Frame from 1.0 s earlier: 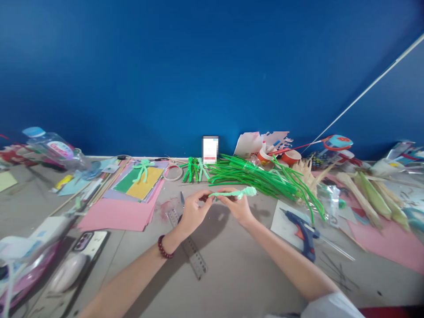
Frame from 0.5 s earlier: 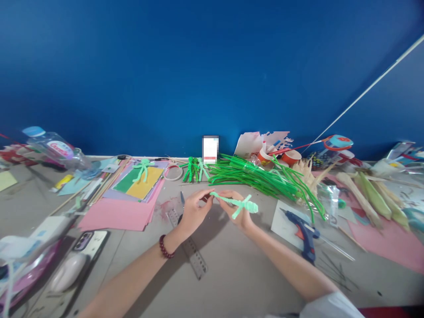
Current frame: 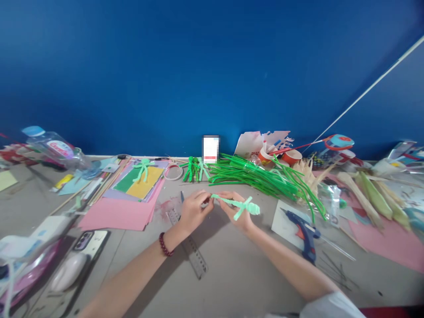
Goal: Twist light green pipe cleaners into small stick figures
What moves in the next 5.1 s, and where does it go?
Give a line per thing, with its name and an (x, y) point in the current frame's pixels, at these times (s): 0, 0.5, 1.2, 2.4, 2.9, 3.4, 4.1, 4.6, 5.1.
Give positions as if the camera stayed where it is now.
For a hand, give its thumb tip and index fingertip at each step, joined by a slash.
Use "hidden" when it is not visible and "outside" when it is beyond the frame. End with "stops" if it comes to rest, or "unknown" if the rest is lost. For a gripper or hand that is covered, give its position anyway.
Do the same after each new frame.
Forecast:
light green pipe cleaner stick figure: (238, 204) (236, 208) (235, 194) (233, 199) (232, 186) (214, 193) (203, 193) (199, 207) (197, 198)
left hand: (213, 199)/(212, 203) (213, 200)/(210, 207) (213, 197)/(215, 200) (211, 202)/(211, 207) (215, 201)/(216, 198) (213, 193)/(215, 191) (215, 197)/(216, 192) (217, 202)/(217, 200) (216, 196)/(217, 198)
right hand: (219, 201)/(217, 199) (217, 203)/(216, 201) (220, 195)/(220, 193) (218, 200)/(216, 199) (220, 192)/(220, 197) (216, 205)/(218, 210) (222, 194)/(217, 196) (220, 198)/(212, 199) (219, 194)/(217, 202)

